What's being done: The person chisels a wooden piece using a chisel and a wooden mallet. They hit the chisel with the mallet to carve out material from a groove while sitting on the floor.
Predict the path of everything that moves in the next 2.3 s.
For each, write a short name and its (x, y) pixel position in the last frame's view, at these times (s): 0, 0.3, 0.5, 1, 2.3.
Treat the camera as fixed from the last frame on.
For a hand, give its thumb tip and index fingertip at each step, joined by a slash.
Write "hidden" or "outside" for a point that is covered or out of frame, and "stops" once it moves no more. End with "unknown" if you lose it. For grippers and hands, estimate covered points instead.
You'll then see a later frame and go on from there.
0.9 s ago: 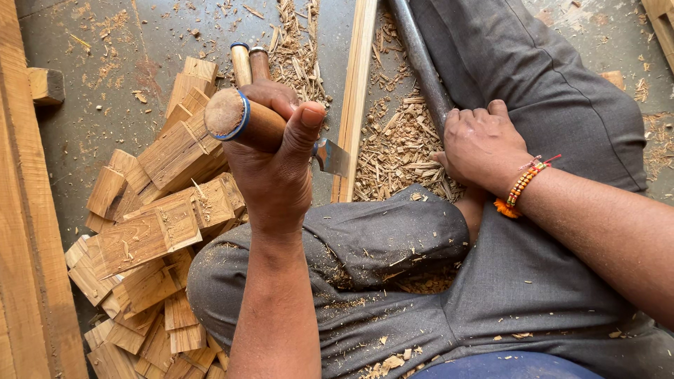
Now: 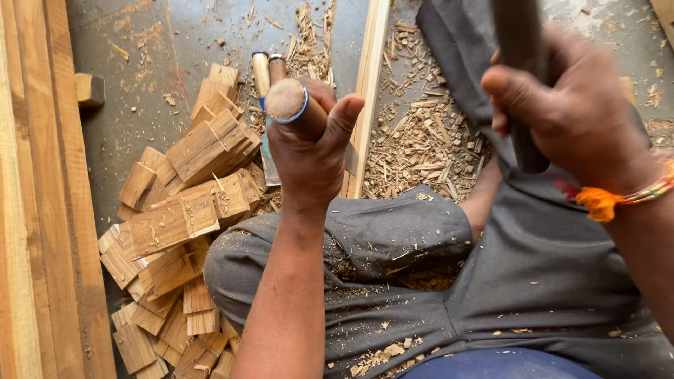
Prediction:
wooden-handled chisel with blue ring: (302, 116) (304, 117) (304, 120) (303, 125) (301, 134)
dark cylindrical mallet: (520, 58) (577, 22) (324, 26) (538, 30) (468, 32)
left hand: (359, 101)/(335, 117) (361, 101)/(337, 116) (358, 105)/(336, 121) (356, 109)/(335, 129) (355, 114)/(336, 133)
right hand: (481, 86)/(495, 87) (498, 78)/(532, 66) (538, 68)/(545, 43) (531, 87)/(526, 18) (527, 107)/(556, 92)

